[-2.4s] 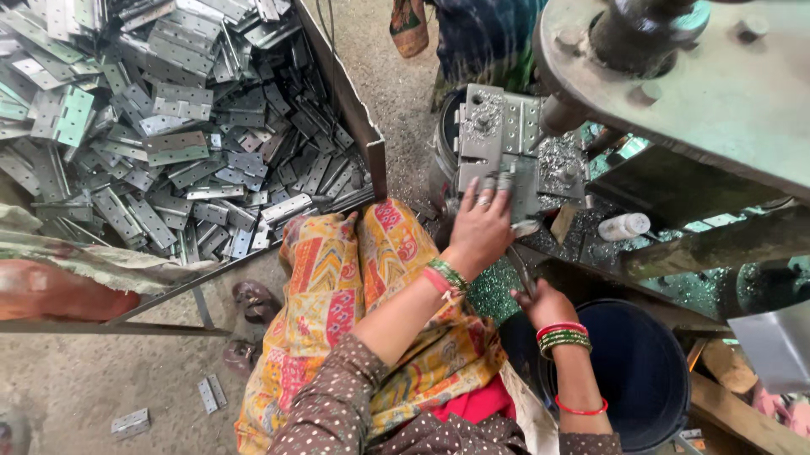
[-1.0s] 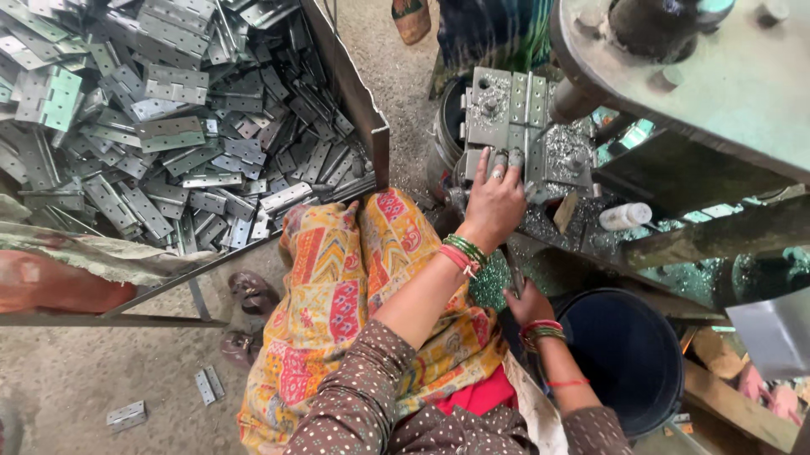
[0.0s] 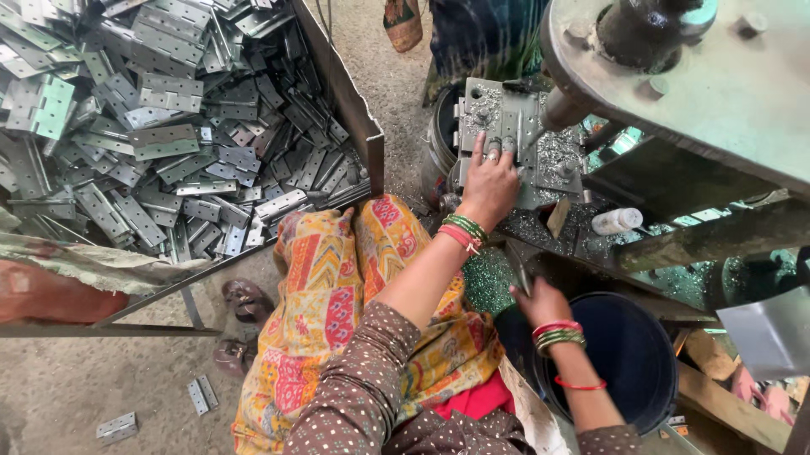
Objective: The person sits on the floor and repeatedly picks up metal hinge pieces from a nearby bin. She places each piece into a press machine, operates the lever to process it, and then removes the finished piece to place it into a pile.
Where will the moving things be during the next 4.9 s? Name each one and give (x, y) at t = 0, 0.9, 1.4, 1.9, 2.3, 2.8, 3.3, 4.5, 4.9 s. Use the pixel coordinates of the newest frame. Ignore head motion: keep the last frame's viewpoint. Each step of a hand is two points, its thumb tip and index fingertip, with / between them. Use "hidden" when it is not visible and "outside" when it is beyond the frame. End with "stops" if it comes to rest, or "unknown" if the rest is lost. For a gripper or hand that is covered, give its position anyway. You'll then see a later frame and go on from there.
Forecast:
steel hinge: (518, 135) (523, 113) (526, 189) (488, 162) (485, 175) (518, 160) (514, 160) (518, 148) (519, 134)
left hand: (509, 176)/(506, 169) (515, 160)/(511, 154) (521, 220)/(519, 206) (519, 182)/(520, 170) (507, 197)/(482, 169) (520, 188)/(509, 169) (513, 189)/(507, 173) (515, 192)/(509, 176) (521, 174)/(510, 161)
right hand: (513, 288)/(535, 291) (502, 288)/(516, 290) (551, 265)/(566, 258) (547, 270)/(561, 262) (543, 274)/(553, 267) (505, 285)/(527, 282) (511, 285)/(532, 281) (502, 292)/(520, 285) (504, 286)/(518, 287)

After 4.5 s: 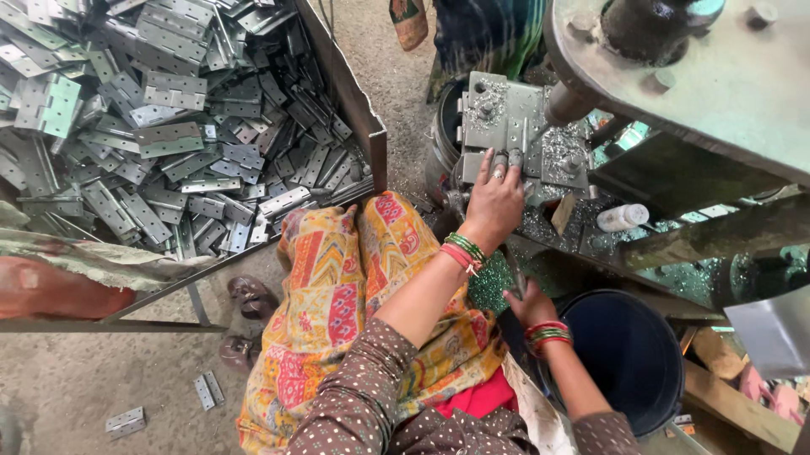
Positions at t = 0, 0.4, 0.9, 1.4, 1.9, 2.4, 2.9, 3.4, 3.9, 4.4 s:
metal press lever handle: (515, 274) (515, 275) (527, 264) (515, 269) (535, 255) (538, 256) (530, 259) (525, 263) (525, 267) (528, 259)
steel hinge: (523, 144) (525, 131) (523, 117) (522, 113) (522, 113) (522, 113) (522, 113) (522, 113) (527, 106) (523, 105)
steel hinge: (283, 200) (283, 200) (283, 200) (283, 200) (283, 200) (310, 156) (321, 139) (515, 176) (524, 155) (520, 155)
left hand: (520, 189)/(514, 173) (526, 171)/(515, 157) (522, 171)/(515, 161) (511, 179)/(509, 172) (312, 151)/(306, 146) (323, 155)/(322, 153) (317, 155)/(307, 126) (511, 198)/(504, 166) (531, 187)/(517, 161) (518, 194)/(510, 182)
right hand: (506, 290)/(525, 283) (509, 284)/(523, 285) (518, 289)/(540, 289) (508, 284)/(526, 278) (524, 273)/(549, 276) (525, 273)/(544, 280) (521, 278)/(543, 275) (518, 279)/(540, 279) (514, 284)/(533, 283) (517, 278)/(541, 276)

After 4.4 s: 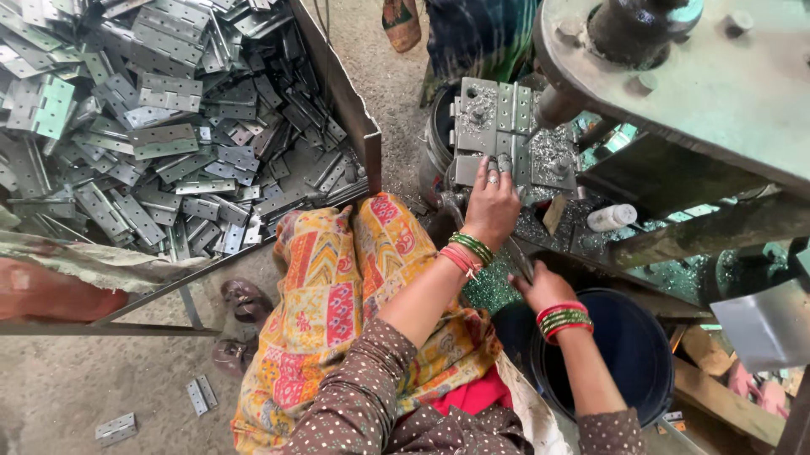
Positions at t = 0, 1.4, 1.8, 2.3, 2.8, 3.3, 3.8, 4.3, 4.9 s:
steel hinge: (511, 158) (513, 143) (514, 127) (516, 115) (517, 139) (548, 188) (500, 163) (514, 163) (516, 153)
left hand: (510, 197)/(502, 185) (517, 177)/(505, 166) (508, 171)/(502, 163) (513, 162)/(507, 158) (517, 180)/(510, 174) (548, 200)/(545, 197) (489, 174)/(476, 145) (509, 189)/(505, 178) (513, 185)/(506, 175)
right hand: (511, 280)/(535, 278) (511, 285)/(531, 278) (499, 289)/(512, 286) (504, 289)/(520, 287) (513, 282)/(534, 282) (515, 277)/(535, 278) (512, 279)/(535, 280) (511, 282)/(527, 281) (511, 288)/(534, 285)

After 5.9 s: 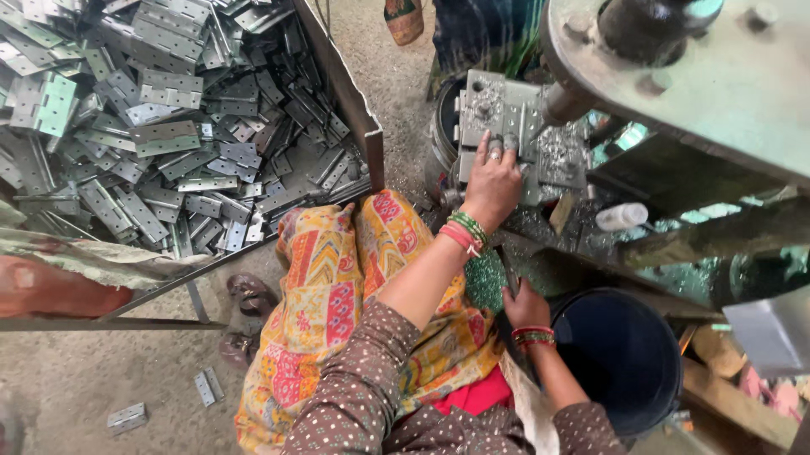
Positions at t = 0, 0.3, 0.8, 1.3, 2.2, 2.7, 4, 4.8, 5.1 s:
metal press lever handle: (510, 274) (516, 272) (513, 277) (532, 269) (528, 273) (519, 273) (511, 272) (513, 278) (516, 277)
steel hinge: (520, 133) (515, 135) (516, 125) (516, 125) (516, 125) (516, 125) (519, 92) hidden hidden
steel hinge: hidden hidden hidden (251, 181) (472, 145) (515, 185) (519, 144) (517, 136) (521, 119)
left hand: (513, 172)/(506, 163) (520, 169)/(505, 148) (510, 177)/(508, 176) (271, 179)/(275, 182) (489, 190)/(492, 165) (515, 225)/(508, 188) (515, 188)/(510, 165) (515, 179)/(508, 169) (516, 156)/(511, 143)
right hand: (501, 285)/(514, 284) (508, 286)/(529, 284) (504, 289)/(519, 285) (521, 290)/(534, 297) (516, 289)/(539, 290) (508, 291)/(530, 294) (502, 291)/(513, 290) (502, 293)/(523, 286) (510, 289)/(527, 290)

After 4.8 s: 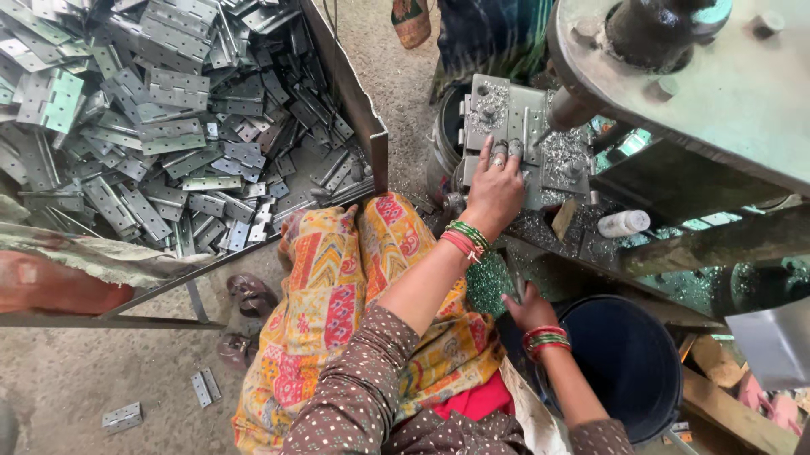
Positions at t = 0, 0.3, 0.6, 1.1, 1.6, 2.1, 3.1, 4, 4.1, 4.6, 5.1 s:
metal press lever handle: (516, 278) (520, 277) (515, 271) (534, 262) (531, 268) (533, 268) (523, 278) (519, 271) (516, 270) (515, 281) (531, 259)
steel hinge: (524, 134) (528, 118) (529, 111) (534, 200) (500, 155) (532, 170) (530, 150) (530, 124) (530, 126) (532, 122) (540, 117)
left hand: (521, 178)/(514, 168) (522, 155)/(518, 142) (522, 155)/(518, 148) (529, 223)/(528, 209) (524, 183)/(527, 161) (526, 208)/(522, 187) (532, 175)/(523, 167) (528, 172)/(516, 168) (525, 175)/(518, 168) (521, 171)/(517, 168) (326, 150)/(320, 148)
right hand: (506, 292)/(526, 286) (513, 288)/(531, 290) (509, 286)/(525, 283) (521, 282)/(544, 283) (519, 283)/(542, 283) (520, 284)/(539, 284) (516, 287)/(536, 287) (509, 286)/(522, 283) (511, 285)/(526, 283) (509, 289)/(522, 291) (524, 284)/(548, 293)

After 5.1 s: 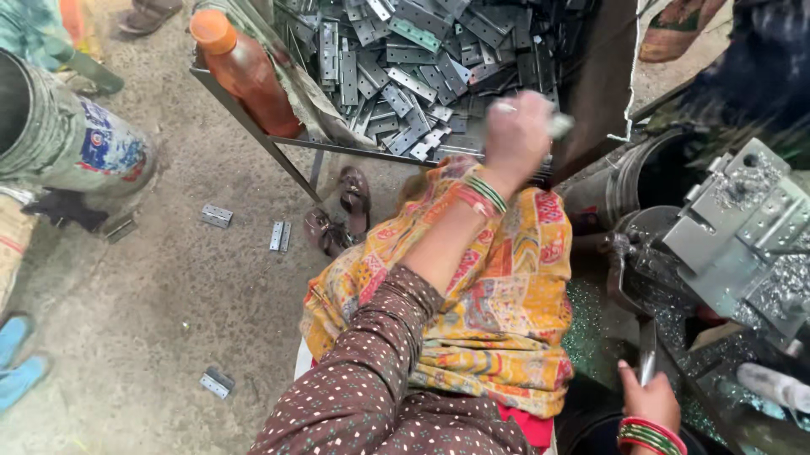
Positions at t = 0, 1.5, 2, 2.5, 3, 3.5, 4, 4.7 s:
metal press lever handle: (647, 350) (655, 375) (655, 375) (676, 377) (722, 393) outside outside hidden
steel hinge: hidden (435, 112) (428, 111) (756, 205) (735, 256) (729, 340) (763, 413) (744, 403)
left hand: (550, 122)/(547, 116) (428, 117)/(431, 103) (427, 107)/(434, 97) (702, 212)/(738, 201) (683, 262)/(728, 252) (687, 315)/(707, 306) (717, 398)/(745, 377) (709, 375)/(730, 360)
right hand: (618, 366)/(635, 390) (691, 381)/(679, 382) (679, 382)/(678, 384) (673, 387)/(679, 387) (668, 383)/(676, 384) (704, 398)/(735, 386) (772, 432)/(795, 417) (773, 435)/(780, 419)

